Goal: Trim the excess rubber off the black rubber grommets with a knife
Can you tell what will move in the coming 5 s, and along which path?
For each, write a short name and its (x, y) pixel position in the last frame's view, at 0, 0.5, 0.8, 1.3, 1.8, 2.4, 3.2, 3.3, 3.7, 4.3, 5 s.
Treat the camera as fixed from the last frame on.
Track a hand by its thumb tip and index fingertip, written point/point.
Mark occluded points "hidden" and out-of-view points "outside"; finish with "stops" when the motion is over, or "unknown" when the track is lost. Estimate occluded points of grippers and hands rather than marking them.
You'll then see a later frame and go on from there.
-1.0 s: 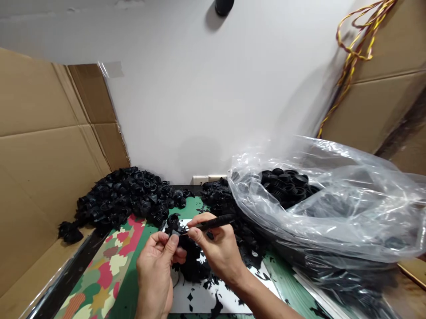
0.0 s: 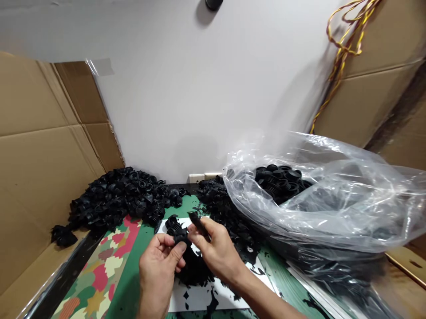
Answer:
black-handled craft knife: (199, 227) (195, 220) (217, 196) (197, 222) (195, 212) (207, 199) (189, 217) (191, 219) (185, 232) (190, 216) (197, 240)
black ribbed rubber grommet: (180, 238) (182, 232) (174, 231) (183, 237) (185, 235) (176, 235) (174, 229) (174, 230) (176, 238) (165, 251) (179, 255)
strip of untrimmed black rubber grommets: (194, 267) (192, 265) (186, 264) (196, 269) (196, 270) (185, 258) (188, 254) (188, 253) (185, 254) (181, 236) (180, 226)
left hand: (187, 241)/(172, 245) (193, 238)/(180, 241) (181, 236)/(167, 237) (189, 240)/(184, 238) (186, 242)/(191, 254) (178, 237)/(172, 222) (170, 230)/(171, 222) (173, 228)/(173, 223) (179, 238)/(173, 234) (168, 250)/(165, 244) (185, 253)/(179, 245)
right hand: (192, 230)/(193, 235) (195, 220)/(194, 227) (209, 199)/(208, 207) (190, 228)/(189, 234) (189, 221)/(192, 225) (200, 205)/(203, 211) (181, 225)/(178, 225) (181, 224)/(180, 228) (184, 231)/(183, 234) (193, 216)/(185, 218) (184, 237)/(188, 247)

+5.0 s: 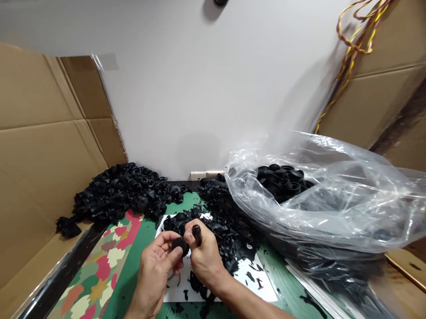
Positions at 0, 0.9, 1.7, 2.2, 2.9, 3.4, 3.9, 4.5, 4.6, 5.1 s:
black-handled craft knife: (197, 234) (188, 250) (210, 215) (210, 215) (221, 214) (201, 229) (210, 223) (217, 220) stops
black ribbed rubber grommet: (180, 247) (175, 247) (174, 244) (175, 230) (184, 234) (192, 239) (196, 236) (199, 232) stops
left hand: (186, 245)/(179, 239) (178, 244)/(173, 237) (178, 244)/(175, 234) (174, 228)/(175, 217) (181, 230)/(184, 224) (188, 235)/(189, 226) (191, 234)/(182, 233) (194, 238)/(197, 233) (195, 237)/(198, 234) (197, 233)/(197, 247)
right hand: (185, 231)/(189, 240) (189, 243)/(182, 247) (203, 214)/(211, 225) (201, 222)/(202, 228) (214, 213)/(205, 226) (190, 231)/(190, 234) (193, 231)/(196, 228) (203, 225)/(201, 227) (202, 225)/(201, 227) (199, 227)/(203, 226)

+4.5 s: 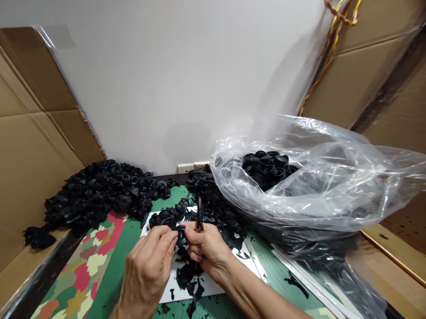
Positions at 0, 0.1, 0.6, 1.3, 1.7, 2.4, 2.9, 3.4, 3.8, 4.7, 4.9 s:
left hand: (176, 241)/(179, 235) (176, 239)/(179, 237) (179, 235)/(179, 249) (171, 238)/(174, 247) (177, 238)/(179, 251) (156, 231)/(155, 252) (173, 239)/(179, 241) (178, 238)/(181, 254) (171, 238)/(176, 249) (164, 232)/(167, 244) (151, 226)/(152, 246)
right hand: (183, 227)/(185, 227) (183, 226)/(185, 227) (179, 230)/(186, 226) (182, 228)/(186, 228) (178, 231)/(185, 228) (183, 225)/(191, 230) (185, 226)/(186, 227) (180, 229)/(186, 226) (185, 226)/(187, 226) (184, 225)/(192, 226) (187, 221)/(194, 225)

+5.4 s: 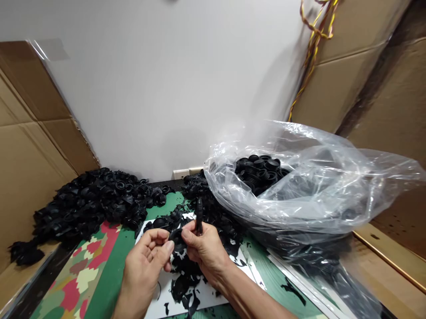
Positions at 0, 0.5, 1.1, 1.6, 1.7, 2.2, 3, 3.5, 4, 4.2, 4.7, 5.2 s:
black ribbed rubber grommet: (177, 237) (179, 238) (181, 242) (181, 239) (181, 240) (176, 241) (179, 243) (179, 246) stops
left hand: (170, 240)/(166, 237) (170, 246)/(177, 243) (176, 242)/(176, 257) (159, 240)/(160, 254) (157, 241)/(157, 256) (171, 248)/(164, 242) (174, 246)/(177, 247) (176, 251)/(177, 250) (176, 251)/(178, 249) (177, 251)/(177, 250) (179, 247)/(177, 245) (172, 249)/(180, 248)

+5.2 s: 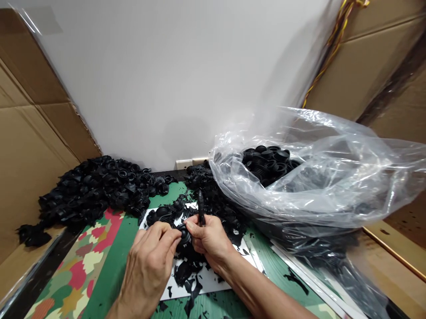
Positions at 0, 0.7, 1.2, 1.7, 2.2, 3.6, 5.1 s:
black-handled craft knife: (202, 211) (203, 210) (202, 209) (202, 210) (204, 208) (189, 221) (207, 216)
black ribbed rubber grommet: (184, 233) (184, 232) (185, 233) (183, 231) (170, 228) (169, 235) (170, 240)
left hand: (174, 236)/(182, 236) (175, 231)/(179, 242) (160, 232)/(158, 255) (182, 238)/(181, 220) (173, 234)/(170, 221) (176, 238)/(173, 228) (173, 238)/(177, 236)
right hand: (182, 222)/(190, 225) (187, 220)/(190, 223) (185, 221)/(187, 224) (183, 217)/(187, 222) (187, 210)/(189, 221) (173, 229)/(185, 237) (185, 224)/(186, 224)

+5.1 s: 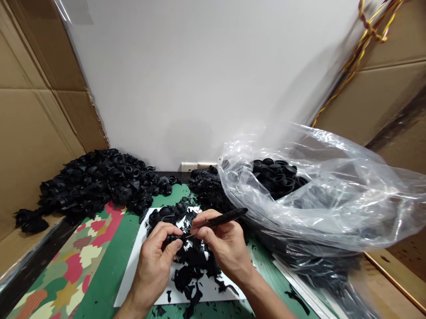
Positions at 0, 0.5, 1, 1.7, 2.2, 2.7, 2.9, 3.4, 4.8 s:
black-handled craft knife: (218, 220) (214, 226) (225, 207) (200, 228) (200, 227) (221, 214) (215, 221) (208, 229) (201, 222)
left hand: (179, 239)/(182, 237) (181, 239)/(184, 237) (180, 239)/(183, 236) (185, 242)/(183, 228) (185, 241)/(183, 230) (184, 241)/(183, 233) (185, 243)/(186, 235) (189, 243)/(189, 239) (177, 236)/(170, 226)
right hand: (197, 226)/(195, 226) (190, 231)/(190, 235) (208, 208)/(208, 219) (188, 230)/(195, 239) (186, 230)/(194, 240) (204, 216)/(202, 218) (194, 229)/(192, 228) (187, 235)/(184, 239) (183, 231)/(192, 242)

